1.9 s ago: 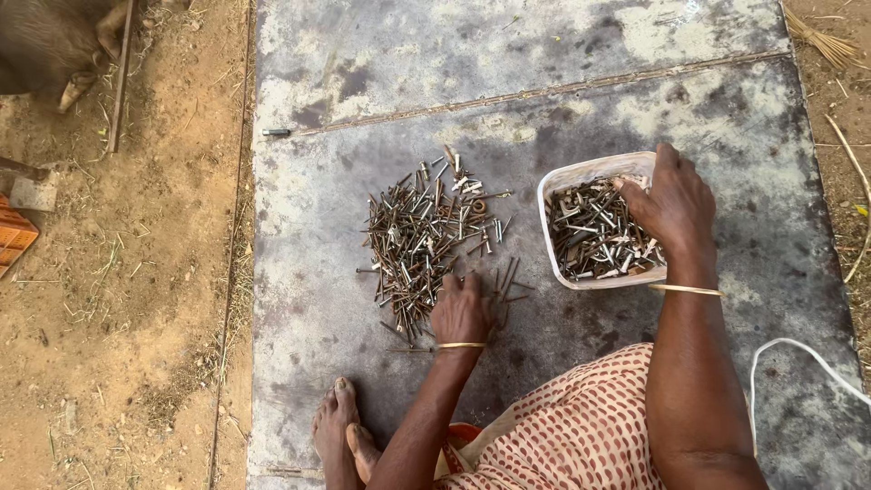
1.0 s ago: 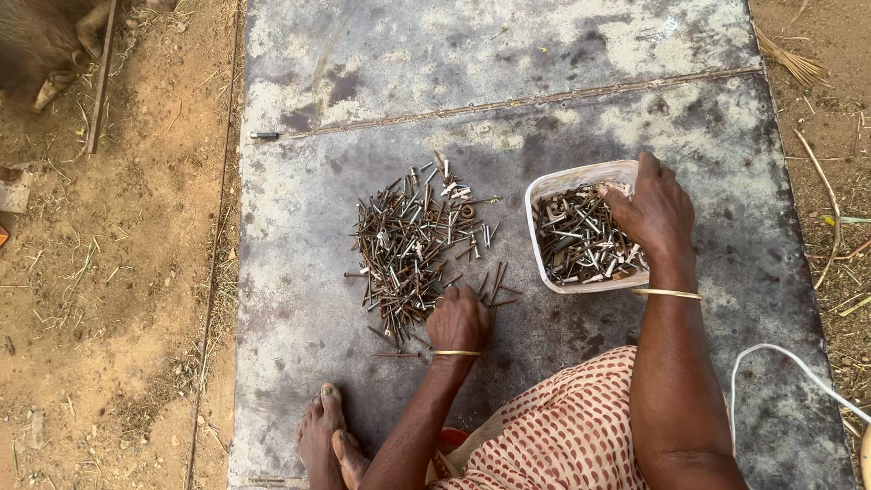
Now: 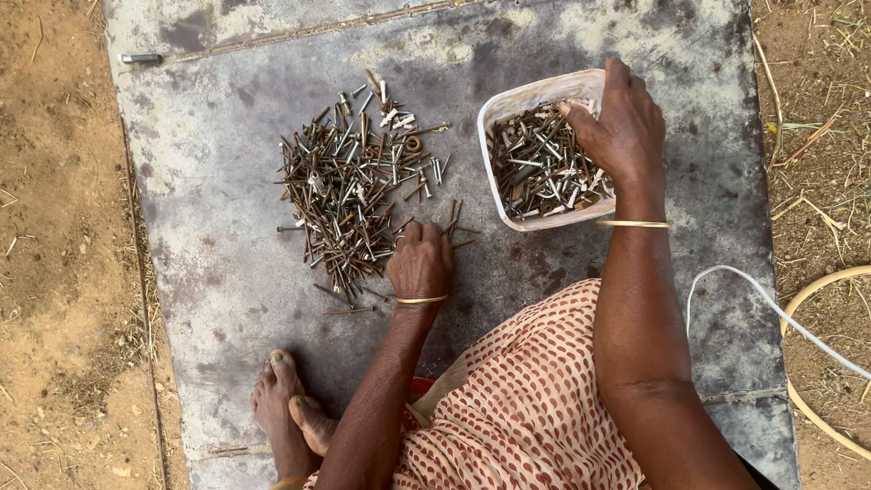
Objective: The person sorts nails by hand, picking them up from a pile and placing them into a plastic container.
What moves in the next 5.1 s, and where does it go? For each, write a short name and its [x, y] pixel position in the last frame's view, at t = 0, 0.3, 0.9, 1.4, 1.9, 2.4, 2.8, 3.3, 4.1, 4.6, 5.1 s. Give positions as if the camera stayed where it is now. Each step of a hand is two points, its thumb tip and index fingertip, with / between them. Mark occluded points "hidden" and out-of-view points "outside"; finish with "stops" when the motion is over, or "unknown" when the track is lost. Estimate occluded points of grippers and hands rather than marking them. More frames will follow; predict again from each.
left hand: [442, 235]/[432, 245] [454, 202]/[451, 207] [432, 239]/[427, 240] [461, 226]/[458, 214] [457, 264]/[459, 250] [415, 122]/[393, 93] [453, 162]/[422, 117] [378, 198]/[382, 195] [416, 156]/[413, 156] [471, 132]/[470, 139] [420, 171]/[409, 161]

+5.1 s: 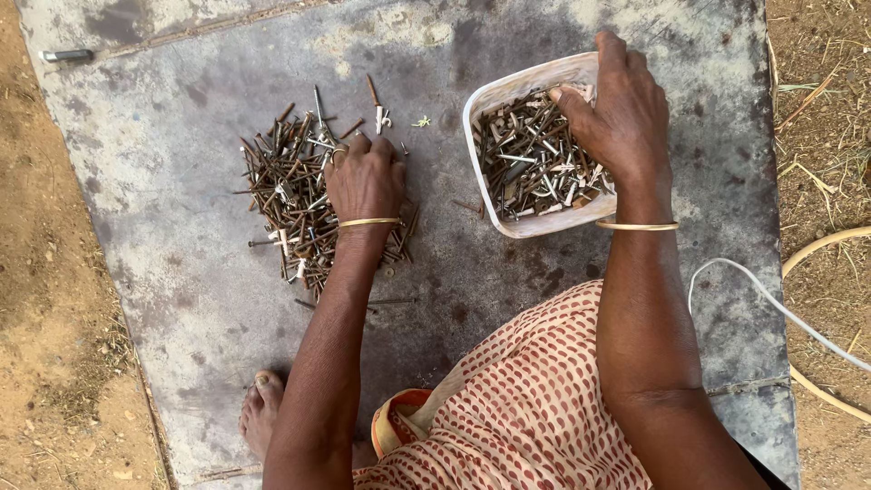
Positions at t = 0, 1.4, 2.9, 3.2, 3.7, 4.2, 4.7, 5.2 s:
white plastic container: [539, 146] [546, 148] [543, 140] [543, 139] [541, 141] [548, 141] [541, 141] [550, 129]
left hand: [397, 168]/[383, 158] [465, 207]/[461, 203] [381, 183]/[386, 174] [375, 172]/[375, 168] [375, 177]/[376, 170] [470, 146]/[467, 136] [356, 239]/[355, 227] [168, 473]/[181, 431]
right hand: [559, 98]/[606, 37] [557, 99]/[607, 41] [558, 92]/[608, 32] [560, 92]/[606, 30] [555, 93]/[603, 33] [561, 93]/[611, 32] [563, 100]/[608, 40] [578, 102]/[621, 62]

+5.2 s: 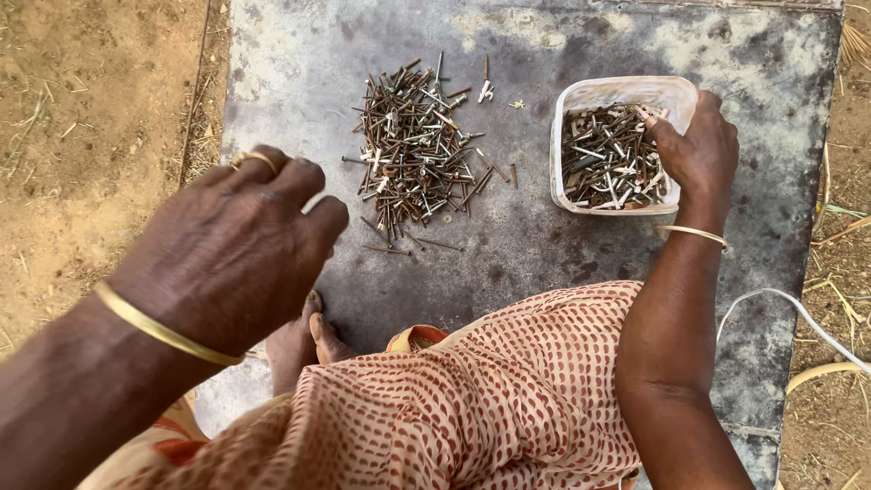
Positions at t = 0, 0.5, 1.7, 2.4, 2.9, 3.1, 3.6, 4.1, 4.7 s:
left hand: [291, 243]/[304, 223] [440, 224]/[436, 226] [369, 243]/[373, 240] [335, 211]/[341, 213] [338, 168]/[350, 179] [387, 122]/[402, 142] [472, 111]/[481, 112] [491, 98]/[522, 70] [443, 138]/[452, 137]
right hand: [654, 126]/[696, 105] [656, 112]/[690, 89] [656, 123]/[692, 102] [653, 128]/[694, 102] [650, 124]/[694, 101] [649, 123]/[690, 100] [636, 119]/[683, 92] [637, 119]/[683, 89] [640, 123]/[688, 95]

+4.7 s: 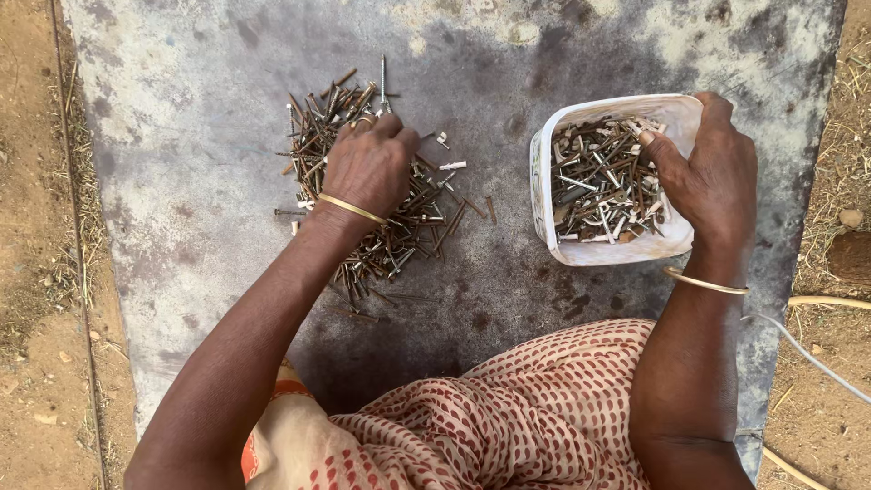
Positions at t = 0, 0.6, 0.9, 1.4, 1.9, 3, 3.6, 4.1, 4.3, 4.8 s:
pile of rusty nails and screws: [357, 193] [357, 193] [357, 193] [357, 193] [357, 193] [407, 161] [409, 154] [403, 143] [394, 147] [394, 147]
left hand: [396, 155]/[406, 149] [413, 124]/[411, 117] [423, 132]/[429, 129] [546, 160]/[552, 133] [398, 127]/[395, 107] [377, 215]/[408, 135] [388, 255]/[378, 179] [353, 212]/[344, 147] [314, 235]/[314, 210] [349, 289]/[362, 287]

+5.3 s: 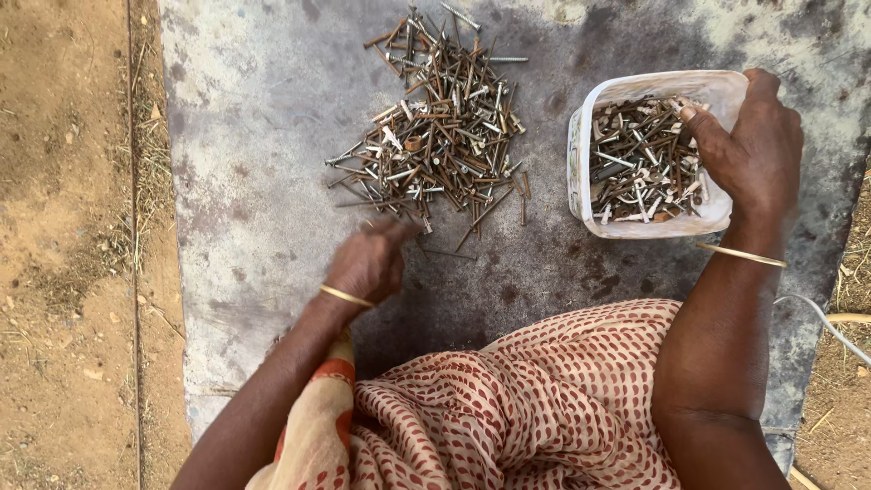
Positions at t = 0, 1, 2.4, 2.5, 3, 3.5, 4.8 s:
pile of rusty nails and screws: [438, 128] [448, 143] [435, 141] [435, 141] [435, 141] [415, 145] [427, 160]
left hand: [384, 253]/[419, 232] [497, 104]/[470, 45] [362, 146]/[392, 137] [358, 94]/[389, 77] [441, 66]/[449, 59] [482, 173]/[493, 118] [409, 244]/[368, 182]

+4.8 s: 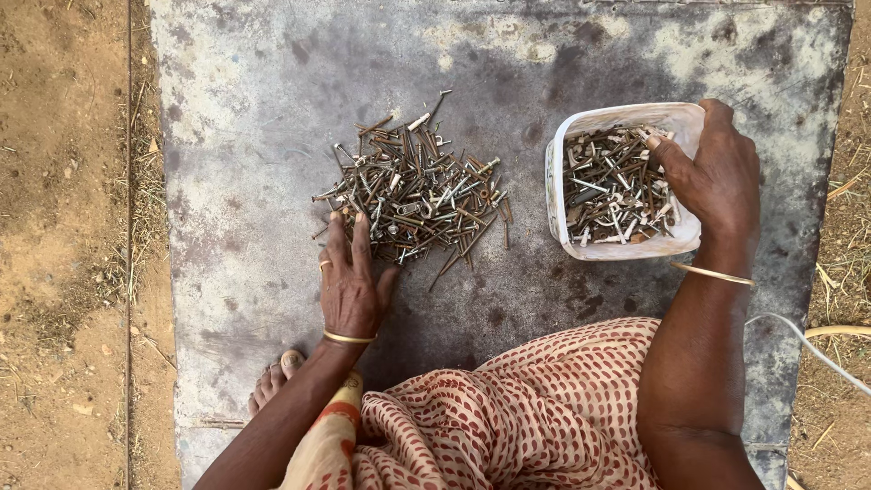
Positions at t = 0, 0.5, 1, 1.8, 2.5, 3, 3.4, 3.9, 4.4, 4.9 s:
pile of rusty nails and screws: [411, 193] [418, 175] [404, 149] stops
rusty round washer: hidden hidden hidden hidden [452, 207] [552, 188] [649, 170] stops
left hand: [397, 272]/[356, 214] [358, 190]/[370, 131] [455, 304]/[485, 283] [423, 194]/[424, 188] [447, 203]/[473, 186] [468, 190]/[483, 162] [313, 205]/[315, 193] [328, 221]/[326, 223] [317, 188]/[315, 192] [463, 188]/[462, 180]

